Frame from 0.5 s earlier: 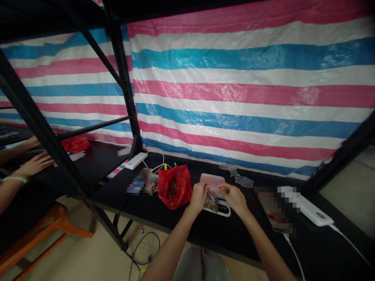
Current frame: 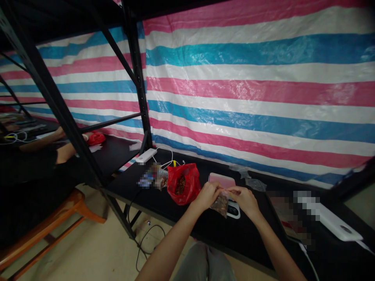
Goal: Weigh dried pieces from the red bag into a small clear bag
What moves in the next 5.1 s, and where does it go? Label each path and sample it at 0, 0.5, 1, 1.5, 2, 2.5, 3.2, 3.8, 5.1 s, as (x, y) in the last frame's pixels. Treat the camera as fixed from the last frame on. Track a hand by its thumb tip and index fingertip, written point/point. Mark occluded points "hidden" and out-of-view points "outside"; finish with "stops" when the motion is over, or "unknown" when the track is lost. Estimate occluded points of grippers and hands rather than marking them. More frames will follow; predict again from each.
small clear bag of dried pieces: (220, 204) (215, 207) (204, 208) (153, 182) hidden hidden (163, 177) stops
empty small clear bag: (256, 184) (256, 184) (256, 184) (256, 184) (249, 179) (253, 172) (230, 194) (232, 199) (232, 195)
left hand: (222, 189)/(225, 191) (215, 191)/(218, 196) (204, 197)/(203, 202) (154, 172)/(154, 176) (166, 165)/(164, 163) (174, 167)/(173, 164) (224, 196)/(224, 202) (226, 198)/(223, 198) (219, 197)/(222, 199)
right hand: (226, 191)/(226, 193) (221, 194)/(220, 195) (216, 200)/(215, 200) (251, 182)/(248, 180) (252, 182)/(251, 178) (251, 172)/(250, 168) (228, 191)/(224, 189) (227, 194)/(224, 195) (227, 195)/(221, 187)

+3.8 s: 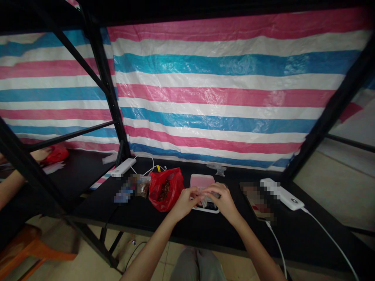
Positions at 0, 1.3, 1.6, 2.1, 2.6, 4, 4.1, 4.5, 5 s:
empty small clear bag: (203, 197) (205, 192) (213, 195) (216, 197) (217, 194) (220, 177) (219, 178) (215, 178) hidden
white cable with yellow tag: (158, 167) (158, 167) (158, 167) (158, 167) (158, 167) (158, 167) (158, 167) (158, 167) (158, 131)
left hand: (204, 196)/(203, 197) (199, 196)/(201, 198) (203, 205)/(210, 194) (212, 216)/(213, 196) (212, 203)/(209, 188) outside unknown
right hand: (205, 192)/(203, 193) (206, 193)/(201, 187) (205, 196)/(201, 193) (210, 201)/(207, 193) (208, 200)/(205, 197) (227, 177)/(229, 178) (230, 175)/(230, 177) (228, 176)/(229, 170) (193, 162)/(193, 152)

